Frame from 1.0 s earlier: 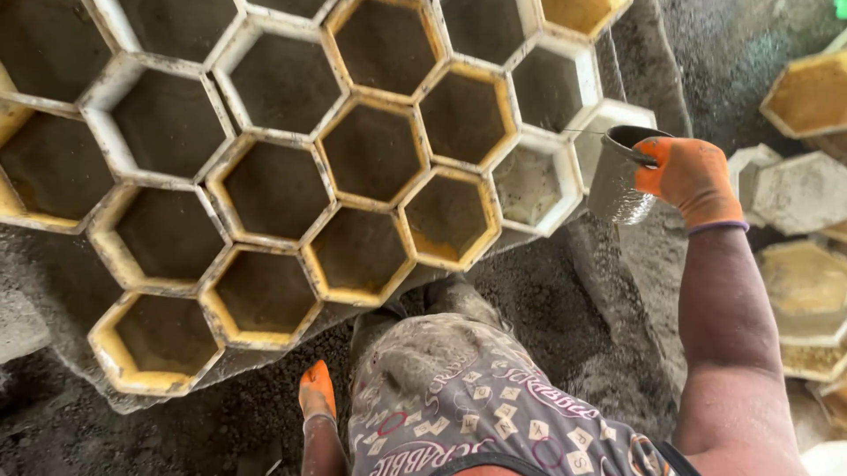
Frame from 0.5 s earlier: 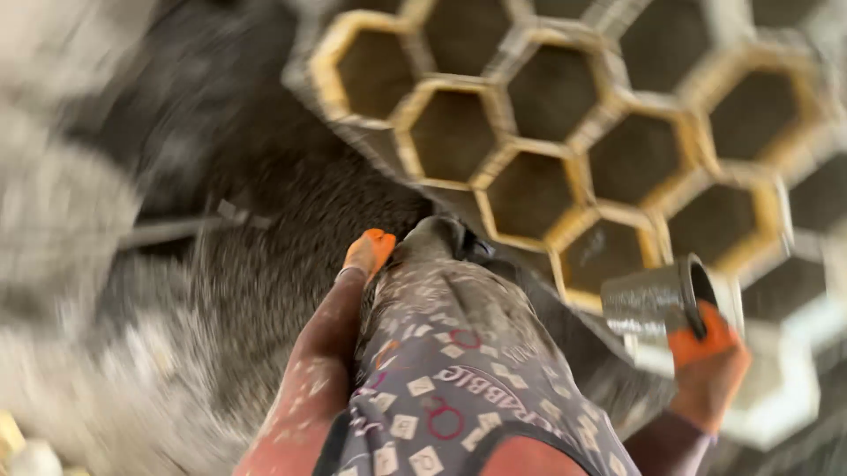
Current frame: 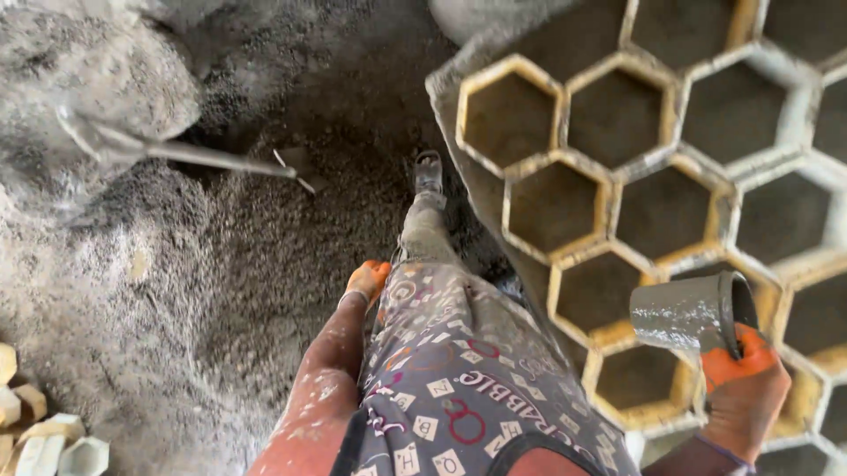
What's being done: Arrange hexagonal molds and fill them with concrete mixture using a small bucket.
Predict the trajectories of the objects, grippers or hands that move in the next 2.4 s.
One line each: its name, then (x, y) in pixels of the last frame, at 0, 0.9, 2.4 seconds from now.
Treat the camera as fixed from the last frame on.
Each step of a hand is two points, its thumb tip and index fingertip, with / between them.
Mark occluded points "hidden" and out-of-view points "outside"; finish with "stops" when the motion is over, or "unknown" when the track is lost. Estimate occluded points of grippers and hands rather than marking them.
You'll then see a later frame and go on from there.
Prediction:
small gray bucket: (691, 312) outside outside
left hand: (387, 267)/(381, 266) outside outside
right hand: (715, 344)/(726, 328) outside outside

